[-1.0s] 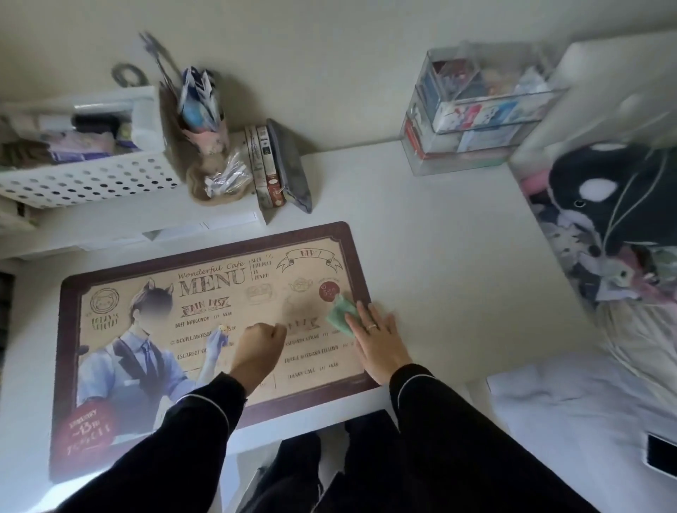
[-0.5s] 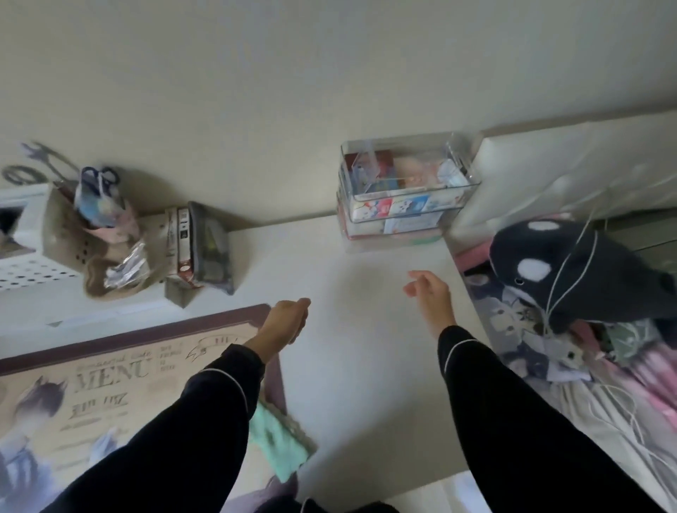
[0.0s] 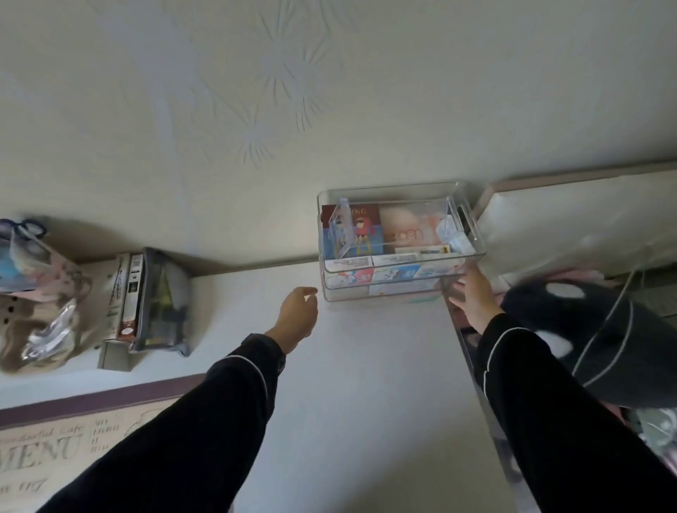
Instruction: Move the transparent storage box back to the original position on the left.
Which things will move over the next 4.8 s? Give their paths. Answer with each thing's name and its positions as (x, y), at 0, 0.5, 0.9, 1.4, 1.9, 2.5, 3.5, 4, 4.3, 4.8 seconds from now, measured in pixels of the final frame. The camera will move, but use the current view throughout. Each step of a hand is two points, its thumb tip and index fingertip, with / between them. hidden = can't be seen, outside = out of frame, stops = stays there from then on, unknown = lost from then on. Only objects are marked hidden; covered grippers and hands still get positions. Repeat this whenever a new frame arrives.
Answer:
stacked transparent storage box: (396, 243) (398, 244) (399, 243) (355, 261) (242, 265) (251, 265) (209, 275) stops
gray mesh pencil pouch: (164, 301) (164, 301) (164, 301) (164, 301) (164, 301) (155, 289) (90, 276) (82, 285) (76, 303) (76, 303)
left hand: (308, 298)/(317, 293) (317, 270)/(324, 266) (316, 277)/(320, 276) (279, 290)/(283, 295) (173, 294)/(170, 302) (147, 330)/(127, 300) (74, 285)/(79, 289) (83, 282)/(79, 298) (36, 316)/(48, 319) (121, 366)/(140, 369)
right hand: (461, 266)/(449, 265) (448, 229)/(434, 232) (452, 231)/(433, 232) (413, 252)/(398, 242) (316, 263)/(297, 261) (308, 264)/(293, 263) (276, 278)/(252, 273) (274, 299)/(265, 285) (275, 301)/(263, 289) (278, 300)/(269, 297)

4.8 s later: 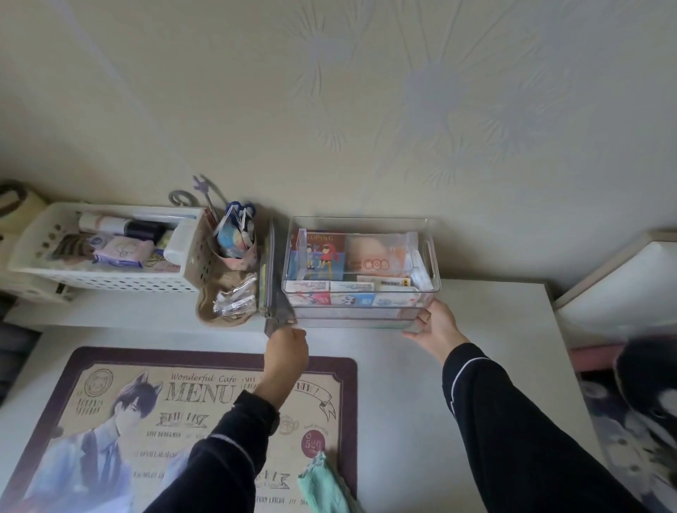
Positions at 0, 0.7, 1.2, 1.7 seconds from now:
left hand: (292, 333)/(302, 339) (304, 322)/(300, 319) (309, 311)/(304, 308) (301, 322)/(310, 322)

